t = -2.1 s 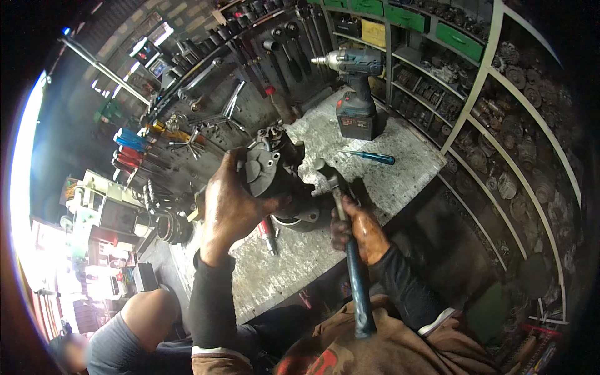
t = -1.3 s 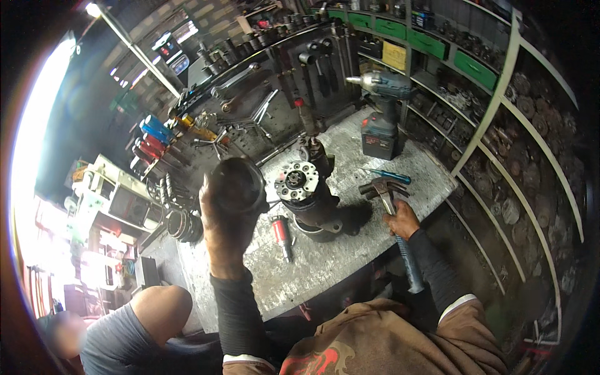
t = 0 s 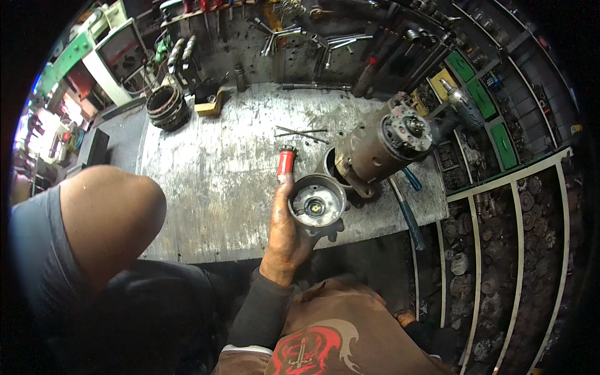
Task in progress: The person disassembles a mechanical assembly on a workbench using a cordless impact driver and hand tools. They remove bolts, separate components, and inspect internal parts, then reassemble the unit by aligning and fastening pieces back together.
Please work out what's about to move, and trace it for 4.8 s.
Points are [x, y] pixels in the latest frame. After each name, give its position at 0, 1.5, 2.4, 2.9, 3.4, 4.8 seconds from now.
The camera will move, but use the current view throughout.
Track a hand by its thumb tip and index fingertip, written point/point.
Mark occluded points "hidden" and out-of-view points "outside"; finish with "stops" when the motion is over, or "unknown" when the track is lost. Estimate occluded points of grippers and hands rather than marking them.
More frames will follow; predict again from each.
round metal end cap: [317, 202] [230, 191] hidden hidden [286, 161] [286, 161]
left hand: [281, 175]/[331, 184] [222, 178]/[214, 186] [435, 77]/[449, 68] [419, 88]/[422, 88] outside outside
right hand: [394, 314]/[394, 316] [430, 220]/[429, 219] [427, 123]/[424, 114] [411, 132]/[412, 122] [418, 134]/[421, 122] [423, 135]/[423, 125]

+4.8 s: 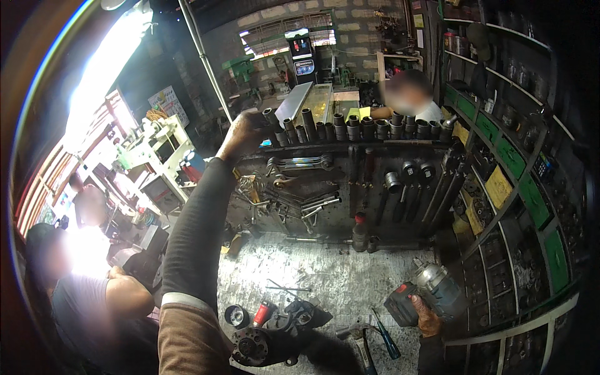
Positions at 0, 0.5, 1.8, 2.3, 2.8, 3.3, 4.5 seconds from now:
cordless impact driver: [427, 295] [419, 297] [415, 297] [417, 297] [420, 298] [435, 289] [438, 291]
short metal socket: hidden hidden [375, 108] [345, 146] [300, 205] [246, 274] [294, 297]
left hand: [273, 131]/[269, 125] [243, 129]/[244, 114] [384, 100]/[380, 95] [379, 101]/[381, 85] [344, 159]/[345, 169] [228, 278]/[257, 271] [298, 313]/[303, 289]
right hand: [412, 299]/[423, 282] [404, 303]/[407, 292] [396, 303]/[404, 290] [395, 303]/[403, 291] [402, 300]/[416, 278] [419, 296]/[424, 287] [423, 291]/[425, 284]

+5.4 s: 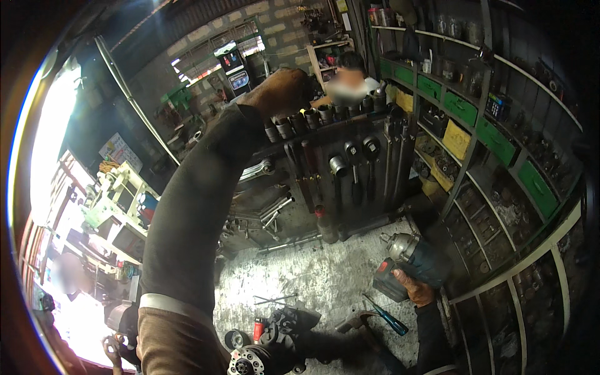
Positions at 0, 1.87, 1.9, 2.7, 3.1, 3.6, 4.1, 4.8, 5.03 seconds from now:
left hand: [300, 98]/[304, 98] [271, 115]/[282, 109] [270, 112]/[282, 107] [289, 114]/[292, 107] [288, 119]/[285, 114] [295, 109]/[288, 109] [290, 104]/[290, 103] [191, 118]/[192, 110] [208, 198]/[213, 189]
right hand: [392, 276]/[398, 257] [392, 278]/[399, 257] [392, 277]/[400, 256] [392, 277]/[393, 265] [393, 274]/[390, 266] [391, 275]/[388, 266] [396, 271]/[397, 261] [404, 269]/[408, 258] [408, 266]/[412, 257]

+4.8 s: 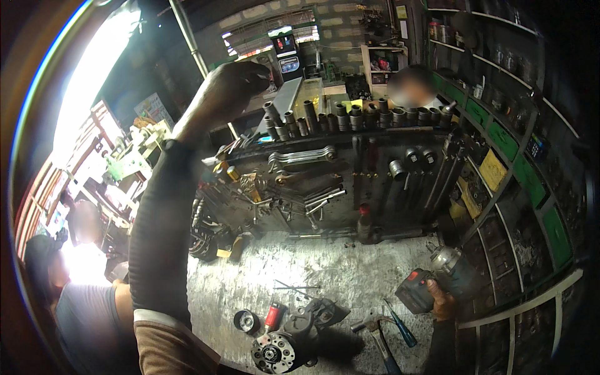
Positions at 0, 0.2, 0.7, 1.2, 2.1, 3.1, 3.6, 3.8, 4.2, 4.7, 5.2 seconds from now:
cordless impact driver: [436, 279] [440, 279] [427, 285] [414, 290] [442, 277] stops
left hand: [264, 85]/[265, 78] [269, 171]/[276, 162] [525, 263]/[527, 257] unknown
right hand: [429, 282]/[434, 273] [433, 280]/[437, 273] [445, 270]/[447, 264] [446, 266]/[449, 257] [435, 271]/[437, 261] outside outside outside outside outside unknown

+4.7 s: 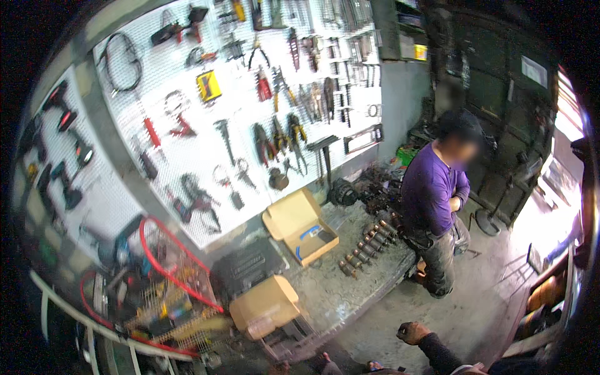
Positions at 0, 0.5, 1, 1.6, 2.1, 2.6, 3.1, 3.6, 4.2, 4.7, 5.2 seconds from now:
long black socket: hidden [344, 104] [344, 104] [343, 104] [350, 104] [363, 130] [403, 236] outside hidden hidden hidden
left hand: [285, 364]/[284, 362] [277, 323]/[276, 326] [290, 295]/[288, 299] [290, 279]/[287, 282] [292, 275]/[288, 277] [295, 282]/[291, 282] [398, 240]/[398, 238] unknown
right hand: [396, 337]/[399, 334] [374, 251]/[377, 250] [359, 111]/[356, 116] [351, 89]/[344, 94] [352, 88]/[348, 92] [365, 112]/[362, 115] [419, 212]/[417, 211] outside unknown

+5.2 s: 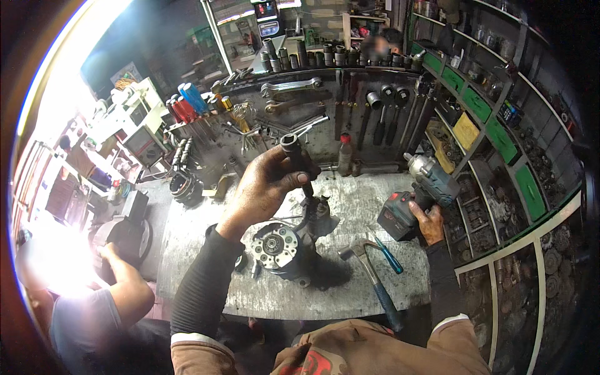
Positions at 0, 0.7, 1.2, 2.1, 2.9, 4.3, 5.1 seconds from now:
starter motor body: [289, 246] [289, 246] [289, 246] [324, 247] [358, 271] [365, 258] [372, 269]
cordless impact driver: [420, 197] [442, 177] [352, 106] [384, 138] [453, 216] [455, 301] [450, 282]
long black socket: [298, 164] [320, 169] [313, 167] [341, 194] hidden [422, 279] [404, 261]
left hand: [307, 177]/[306, 157] [318, 193]/[317, 175] [322, 192]/[323, 171] [342, 214]/[347, 200] [352, 272]/[356, 253] [422, 286]/[430, 272] [383, 249]/[388, 226]
right hand: [413, 203]/[420, 197] [427, 202]/[437, 165] [369, 171]/[349, 120] [409, 183]/[387, 137] [433, 220]/[437, 215] [438, 313]/[438, 298] [438, 290]/[432, 288]

